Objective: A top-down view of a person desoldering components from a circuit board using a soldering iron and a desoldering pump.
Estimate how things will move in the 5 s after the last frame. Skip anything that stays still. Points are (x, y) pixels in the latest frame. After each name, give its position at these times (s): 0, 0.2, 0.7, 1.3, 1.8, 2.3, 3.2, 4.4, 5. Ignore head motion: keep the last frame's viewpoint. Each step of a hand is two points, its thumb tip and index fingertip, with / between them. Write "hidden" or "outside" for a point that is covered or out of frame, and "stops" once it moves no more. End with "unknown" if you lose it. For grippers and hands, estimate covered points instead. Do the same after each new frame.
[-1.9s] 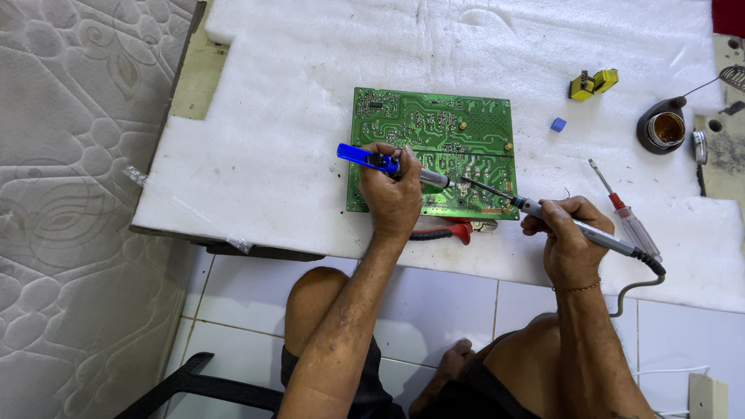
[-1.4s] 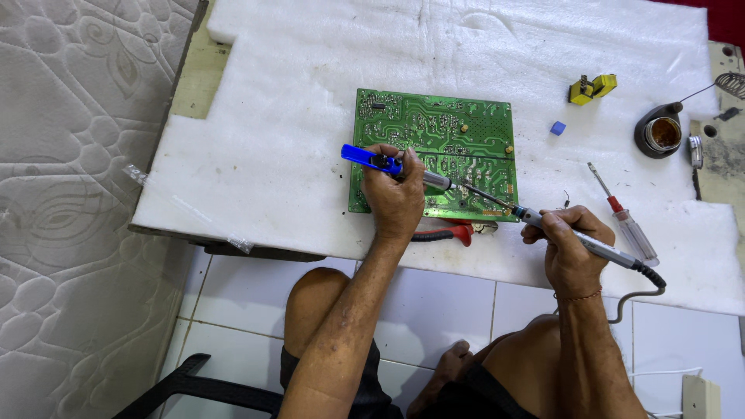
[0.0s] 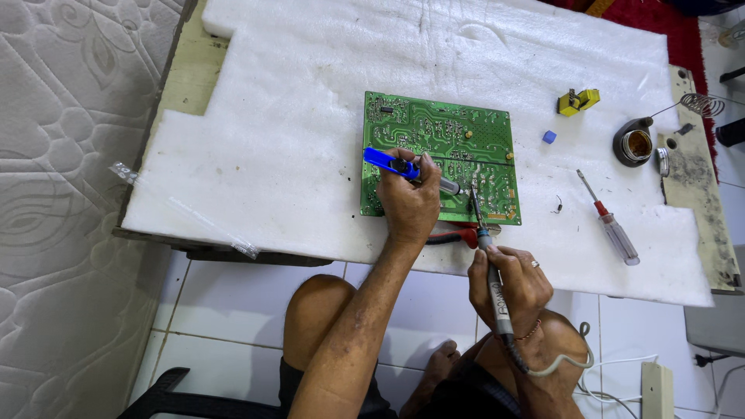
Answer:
grey soldering iron: (491, 270) (491, 269) (565, 276) (574, 262) (545, 242) (542, 247) (536, 256) stops
blue and silver desoldering pump: (412, 172) (413, 172) (411, 173) (413, 157) (422, 135) (429, 130) (423, 137) stops
left hand: (426, 156)/(414, 158) (427, 156)/(415, 158) (426, 155)/(413, 157) (434, 140)/(412, 144) (444, 118)/(425, 118) (449, 122)/(437, 116) (436, 128)/(431, 120) stops
right hand: (483, 250)/(485, 257) (482, 249)/(486, 258) (551, 256)/(560, 256) (570, 249)/(567, 251) (535, 226)/(532, 229) (537, 235)/(534, 239) (526, 245)/(527, 240) stops

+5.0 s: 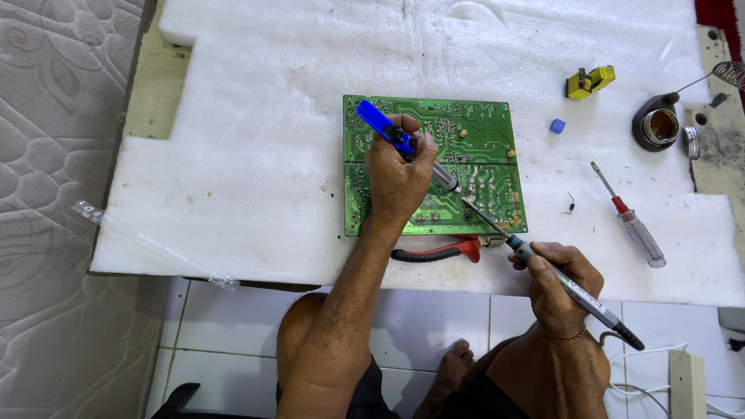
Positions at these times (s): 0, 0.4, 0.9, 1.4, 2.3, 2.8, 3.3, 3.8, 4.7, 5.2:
grey soldering iron: (546, 267) (549, 262) (545, 266) (545, 264) (548, 257) (546, 260) (536, 272) (537, 271) (501, 295) (501, 294)
right hand: (531, 257)/(534, 249) (534, 251)/(532, 244) (529, 257)/(531, 248) (531, 258)/(533, 249) (537, 249)/(534, 244) (536, 253)/(535, 245) (524, 266)/(528, 256) (524, 263)/(529, 256) (488, 280)/(494, 272) (486, 279)/(495, 272)

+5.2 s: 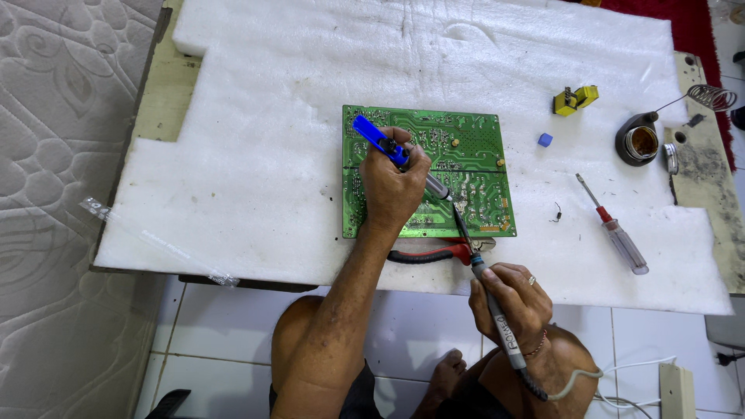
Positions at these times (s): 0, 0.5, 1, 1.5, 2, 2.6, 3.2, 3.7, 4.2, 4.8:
grey soldering iron: (490, 296) (489, 296) (490, 296) (481, 299) (506, 298) (485, 297) (486, 296) (470, 301) (480, 302) (464, 310)
right hand: (476, 281)/(484, 274) (476, 280)/(485, 274) (476, 279)/(482, 274) (467, 282)/(475, 277) (487, 282)/(498, 277) (471, 278)/(478, 273) (472, 277)/(480, 273) (458, 280)/(466, 277) (469, 280)/(474, 280) (458, 282)/(460, 278)

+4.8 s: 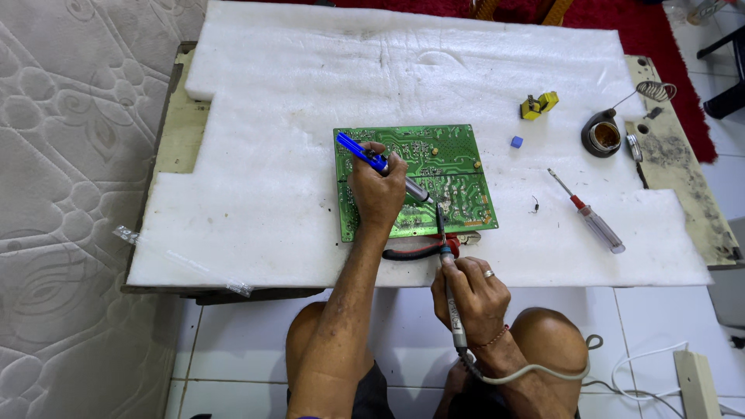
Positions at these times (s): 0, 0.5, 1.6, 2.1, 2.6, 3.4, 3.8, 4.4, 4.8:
grey soldering iron: (451, 289) (507, 283) (528, 246) (525, 244) (520, 245) stops
blue and silver desoldering pump: (384, 169) (385, 169) (386, 168) (387, 168) (385, 168) (387, 169) (389, 173) (395, 177) (397, 178)
left hand: (395, 156)/(383, 151) (392, 158)/(383, 151) (393, 158)/(384, 151) (394, 158)/(385, 153) (391, 156)/(382, 150) (394, 158)/(384, 152) (398, 163)/(388, 153) (406, 170)/(399, 160) (406, 169)/(398, 156)
right hand: (443, 265)/(444, 261) (494, 258)/(497, 261) (513, 233)/(511, 237) (510, 231)/(509, 234) (509, 231)/(507, 234) (507, 232)/(508, 237) (506, 233)/(508, 239) stops

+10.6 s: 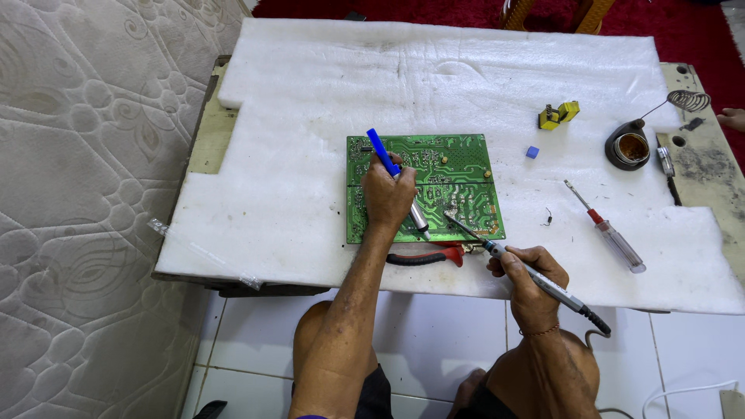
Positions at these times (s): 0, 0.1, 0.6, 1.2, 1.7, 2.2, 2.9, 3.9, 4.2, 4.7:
grey soldering iron: (520, 265) (520, 265) (521, 264) (520, 264) (525, 262) (627, 276) outside (731, 134) (713, 139) (706, 146)
right hand: (503, 254)/(504, 250) (503, 253)/(505, 251) (506, 253)/(507, 250) (501, 251)/(503, 249) (511, 250)/(512, 248) (623, 260)/(633, 267) outside (723, 107)/(728, 121) (711, 108)/(713, 123) (673, 129)/(689, 137)

